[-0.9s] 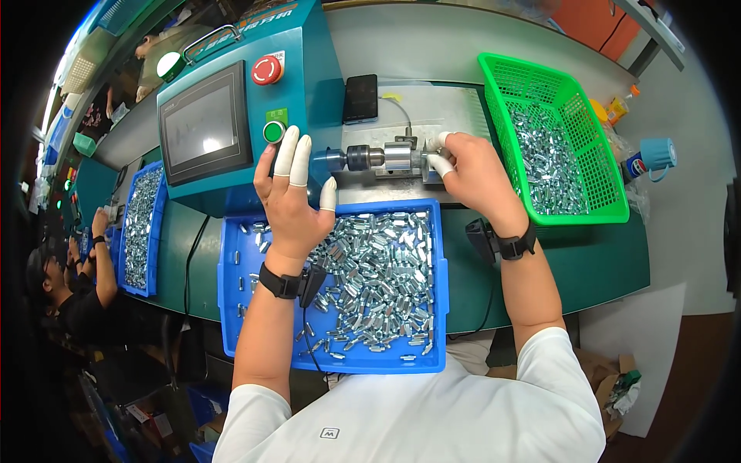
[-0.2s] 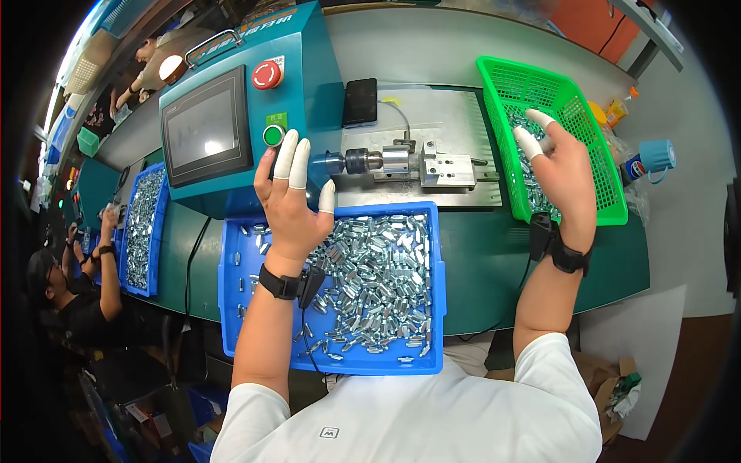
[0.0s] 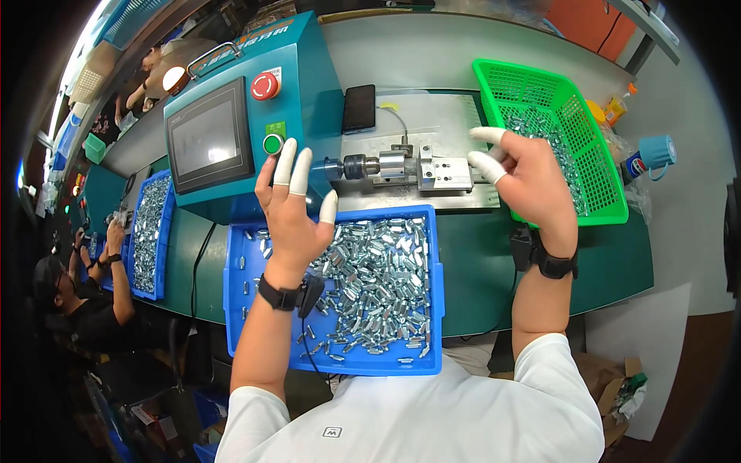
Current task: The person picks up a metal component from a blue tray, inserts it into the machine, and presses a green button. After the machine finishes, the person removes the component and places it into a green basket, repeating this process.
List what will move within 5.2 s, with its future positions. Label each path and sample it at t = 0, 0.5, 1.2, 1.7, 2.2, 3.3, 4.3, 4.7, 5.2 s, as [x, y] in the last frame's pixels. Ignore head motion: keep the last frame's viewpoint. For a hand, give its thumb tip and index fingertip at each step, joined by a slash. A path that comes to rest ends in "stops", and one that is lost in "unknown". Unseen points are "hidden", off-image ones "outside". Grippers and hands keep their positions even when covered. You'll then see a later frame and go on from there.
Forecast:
pile of small silver metal components: [373, 286] [366, 272] [364, 269] [369, 284] [364, 264] [360, 270] [359, 263] [362, 267] [360, 261]
left hand: [324, 195]/[306, 152] [359, 355]/[395, 349] [367, 321]/[390, 329] [375, 267]/[397, 256] [395, 336]/[420, 334] [391, 353]/[416, 355] [389, 328]/[407, 326] [378, 290]/[398, 276] [403, 328]/[427, 327]
right hand: [478, 158]/[480, 135] [471, 170]/[466, 147] [468, 175]/[463, 150] [468, 177]/[466, 151] [465, 179]/[464, 155] [464, 186]/[461, 159] [461, 189]/[458, 165] stops

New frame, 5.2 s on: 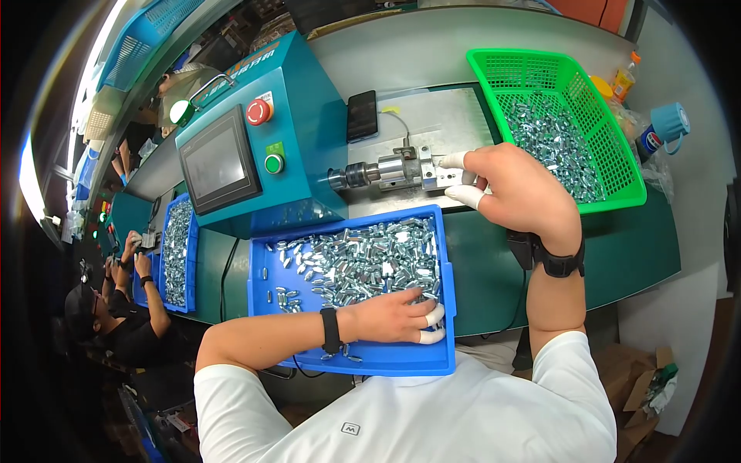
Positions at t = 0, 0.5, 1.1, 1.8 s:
left hand: [418, 328]/[442, 327] [415, 329]/[434, 323] [406, 313]/[423, 309] [295, 180]/[289, 163]
right hand: [457, 191]/[449, 164] [456, 196]/[444, 165] [456, 199]/[441, 171] [417, 269]/[402, 254]

